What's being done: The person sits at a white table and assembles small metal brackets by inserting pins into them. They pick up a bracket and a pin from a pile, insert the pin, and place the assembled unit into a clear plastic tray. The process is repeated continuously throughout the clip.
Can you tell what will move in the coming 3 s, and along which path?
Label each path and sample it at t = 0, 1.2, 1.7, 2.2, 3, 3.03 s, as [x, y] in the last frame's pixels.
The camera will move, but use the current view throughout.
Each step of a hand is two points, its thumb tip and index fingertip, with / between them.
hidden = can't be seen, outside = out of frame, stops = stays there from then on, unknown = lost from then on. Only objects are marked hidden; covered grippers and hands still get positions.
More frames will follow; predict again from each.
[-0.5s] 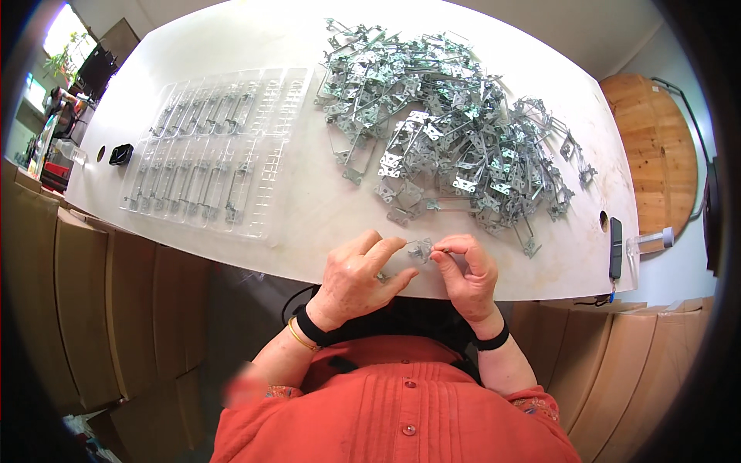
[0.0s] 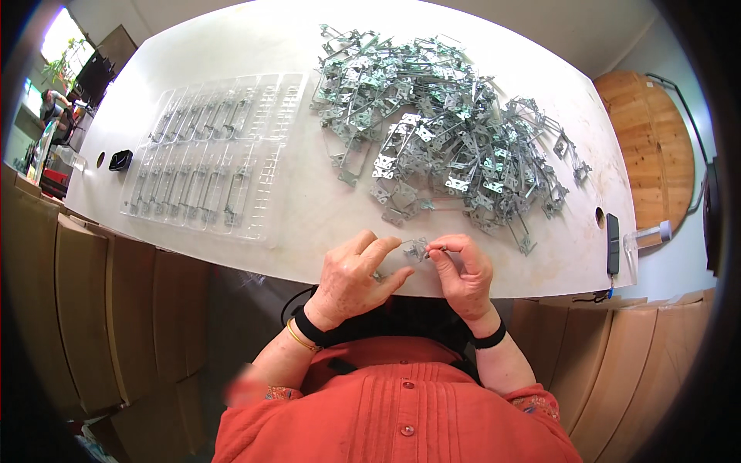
metal bracket with wire rods: [410, 252] [408, 247] [408, 237] [350, 222] [336, 221] [336, 223]
left hand: [405, 269]/[398, 242] [402, 265]/[401, 235] [404, 252]/[407, 218] [372, 220]/[368, 165] [342, 235]/[318, 209] [340, 239]/[318, 214]

